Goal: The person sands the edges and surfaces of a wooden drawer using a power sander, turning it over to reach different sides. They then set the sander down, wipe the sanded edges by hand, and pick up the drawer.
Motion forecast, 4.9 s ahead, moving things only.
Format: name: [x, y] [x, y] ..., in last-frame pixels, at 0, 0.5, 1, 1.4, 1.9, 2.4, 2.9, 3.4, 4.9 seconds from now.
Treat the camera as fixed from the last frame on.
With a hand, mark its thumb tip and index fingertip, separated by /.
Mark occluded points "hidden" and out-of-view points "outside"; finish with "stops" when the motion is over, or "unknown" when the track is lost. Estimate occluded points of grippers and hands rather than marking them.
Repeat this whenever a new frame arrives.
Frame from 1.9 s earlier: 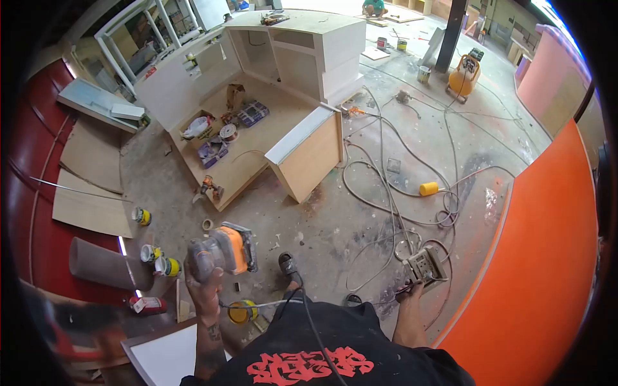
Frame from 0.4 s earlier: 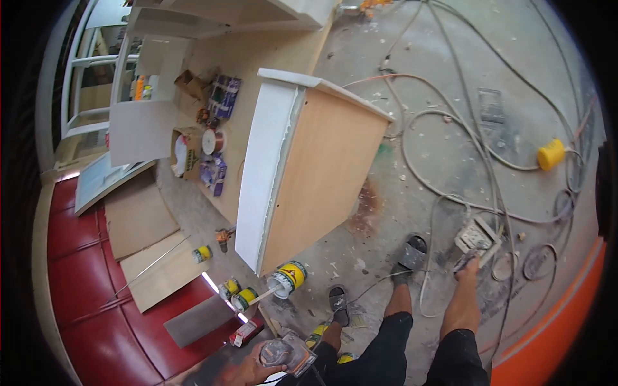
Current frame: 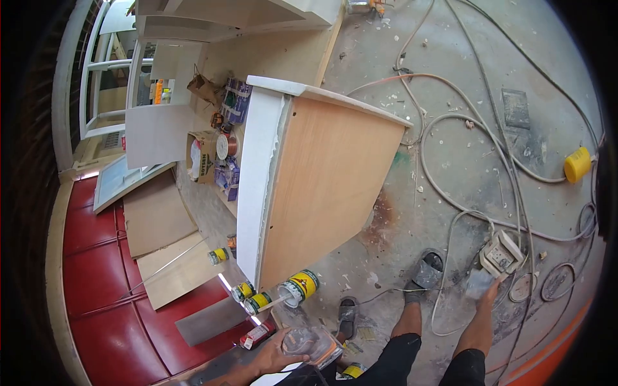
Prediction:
grey and orange power sander: [309, 345] [339, 331] [315, 317] [292, 312] [348, 319] [400, 272] [388, 172] [397, 127] [337, 111]
wooden drawer with white sides: [309, 174] [309, 174] [309, 174] [309, 174] [314, 184] [303, 174] [299, 161] [295, 153] [294, 154]
left hand: [305, 358]/[294, 332] [337, 350]/[324, 313] [305, 355]/[308, 319] [265, 342]/[282, 319] [285, 198]/[242, 147] [246, 164]/[228, 130] [227, 152]/[228, 126] [227, 154]/[233, 132] [230, 160]/[230, 129]
right hand: [499, 276]/[492, 277] [429, 333]/[430, 323] [312, 328]/[346, 321] [292, 328]/[328, 320] [362, 343]/[395, 307] [414, 297]/[423, 272] [413, 189]/[402, 168] [404, 136]/[428, 120] [348, 121]/[354, 92]

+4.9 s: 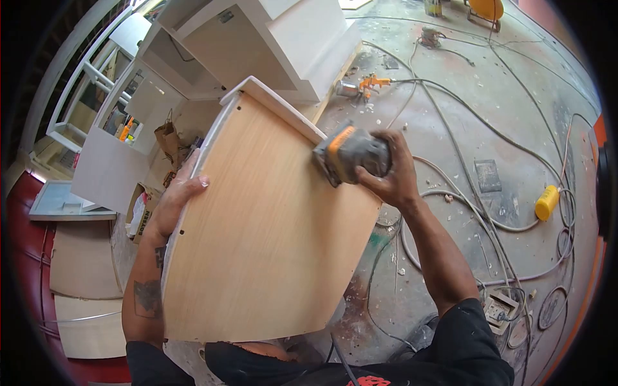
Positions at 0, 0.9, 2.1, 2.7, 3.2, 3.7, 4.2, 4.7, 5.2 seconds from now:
grey and orange power sander: [351, 155] [362, 172] [308, 124] [396, 194] [395, 196] [400, 204] [380, 184] [363, 174] [328, 149]
left hand: [205, 180]/[208, 152] [202, 181]/[207, 161] [197, 176]/[214, 173] [193, 174]/[206, 176] [193, 172]/[206, 173] [196, 170]/[210, 174] [194, 174]/[210, 173] [195, 175]/[202, 169] [197, 176]/[200, 165]
right hand: [361, 169]/[375, 134] [371, 188]/[388, 156] [310, 139]/[319, 93] [397, 200]/[413, 180] [397, 205]/[413, 184] [402, 214]/[419, 194] [381, 208]/[397, 183] [369, 196]/[383, 171] [336, 179]/[344, 143]

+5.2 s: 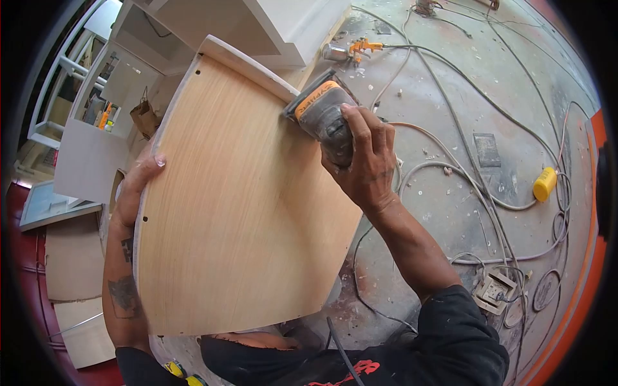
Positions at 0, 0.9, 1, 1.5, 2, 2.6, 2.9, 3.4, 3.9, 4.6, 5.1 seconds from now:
grey and orange power sander: [323, 114] [329, 120] [321, 116] [319, 115] [421, 105] [384, 142] [350, 126] [337, 92] [246, 50] [294, 74] [293, 79]
wooden drawer with white sides: [241, 198] [227, 201] [226, 202] [221, 206] [222, 211] [229, 221] [226, 226] [241, 219] [234, 226] stops
left hand: [161, 159]/[170, 144] [162, 169]/[167, 130] [160, 167]/[166, 127] [159, 168]/[165, 126] [158, 165]/[167, 122] [161, 163]/[170, 123] [157, 141]/[166, 120] [196, 100]/[197, 83] [195, 103]/[193, 77] [189, 106]/[191, 81] [191, 107]/[188, 84]
right hand: [333, 150]/[345, 106] [336, 150]/[356, 110] [329, 146]/[346, 105] [330, 141]/[344, 99] [448, 125]/[433, 115] [421, 167]/[401, 145] [364, 153]/[399, 106] [334, 141]/[376, 77] [261, 100]/[273, 10] [302, 110]/[321, 36] [303, 112]/[313, 43]

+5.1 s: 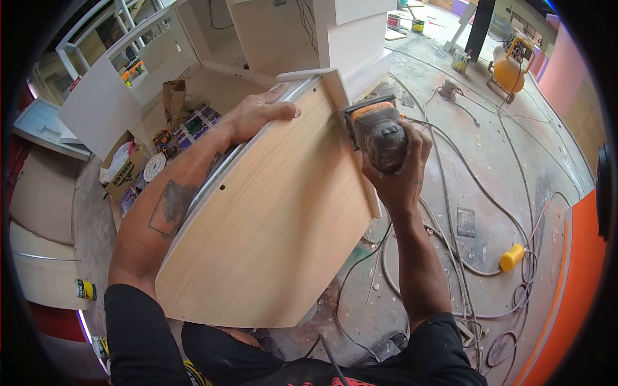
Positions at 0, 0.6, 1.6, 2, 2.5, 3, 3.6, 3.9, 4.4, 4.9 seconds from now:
grey and orange power sander: [377, 130] [372, 124] [364, 94] [364, 94] [358, 93] [359, 96] [362, 96] [373, 155] [364, 139] [374, 163]
left hand: [294, 112]/[278, 91] [294, 111]/[278, 90] [294, 110]/[279, 89] [294, 111]/[279, 88] [294, 110]/[279, 88] [293, 109]/[279, 89] [291, 108]/[279, 88] [288, 107]/[279, 93] [291, 112]/[284, 106] [293, 108]/[285, 102]
right hand: [369, 152]/[401, 117] [365, 150]/[396, 113] [359, 125]/[390, 78] [357, 123]/[390, 75] [353, 126]/[386, 78] [352, 129]/[387, 83] [351, 126]/[389, 81] [368, 174]/[382, 156] [358, 158]/[387, 128] [367, 185]/[395, 160]

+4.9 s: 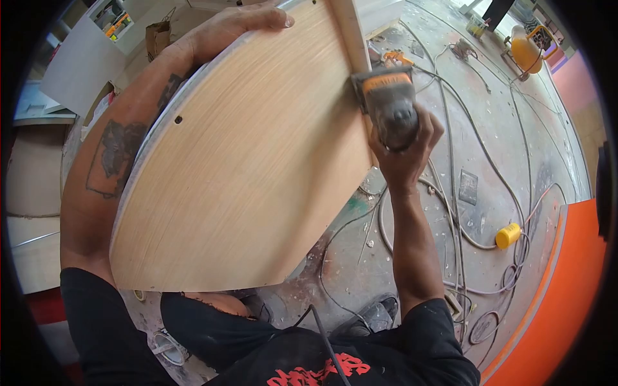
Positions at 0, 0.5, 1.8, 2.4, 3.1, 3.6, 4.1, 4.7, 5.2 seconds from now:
grey and orange power sander: [389, 102] [394, 132] [390, 141] [389, 134] [398, 155] [405, 172] [394, 168] [391, 165] [407, 177]
wooden drawer with white sides: [251, 154] [238, 157] [264, 149] [273, 145] [277, 148] [277, 159] [265, 160] [272, 161] [271, 160]
left hand: [288, 19]/[278, 20] [285, 21]/[277, 27] [275, 21]/[253, 28] [276, 19]/[255, 26] [267, 16]/[260, 32] [270, 25]/[240, 40] [251, 21]/[238, 42] [269, 18]/[241, 39] [267, 17]/[244, 39]
right hand: [377, 128]/[418, 103] [385, 156]/[417, 135] [383, 164]/[406, 144] [381, 159]/[410, 138] [393, 170]/[422, 158] [407, 180]/[417, 183] [394, 176]/[404, 178] [391, 173]/[403, 180] [406, 183]/[416, 190]

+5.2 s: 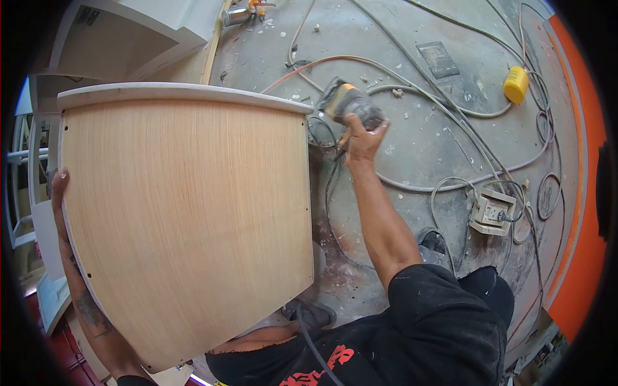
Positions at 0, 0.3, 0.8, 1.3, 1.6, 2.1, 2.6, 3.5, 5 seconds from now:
grey and orange power sander: [350, 104] [399, 100] [492, 82] [364, 99] [332, 106] [306, 103] [297, 102] [293, 101] [264, 96]
wooden drawer with white sides: [187, 222] [187, 218] [187, 216] [186, 220] [187, 219] [185, 219] [185, 217] [180, 213] [177, 213]
left hand: [65, 166]/[91, 163] [69, 168]/[91, 168] [68, 179]/[83, 164] [63, 168]/[91, 159] stops
right hand: [351, 113]/[374, 109] [387, 122]/[420, 105] [466, 103]/[521, 99] [368, 117]/[392, 100] [336, 121]/[357, 106] [309, 119]/[337, 104] [297, 119]/[329, 103] [289, 118]/[318, 107] [262, 114]/[306, 94]

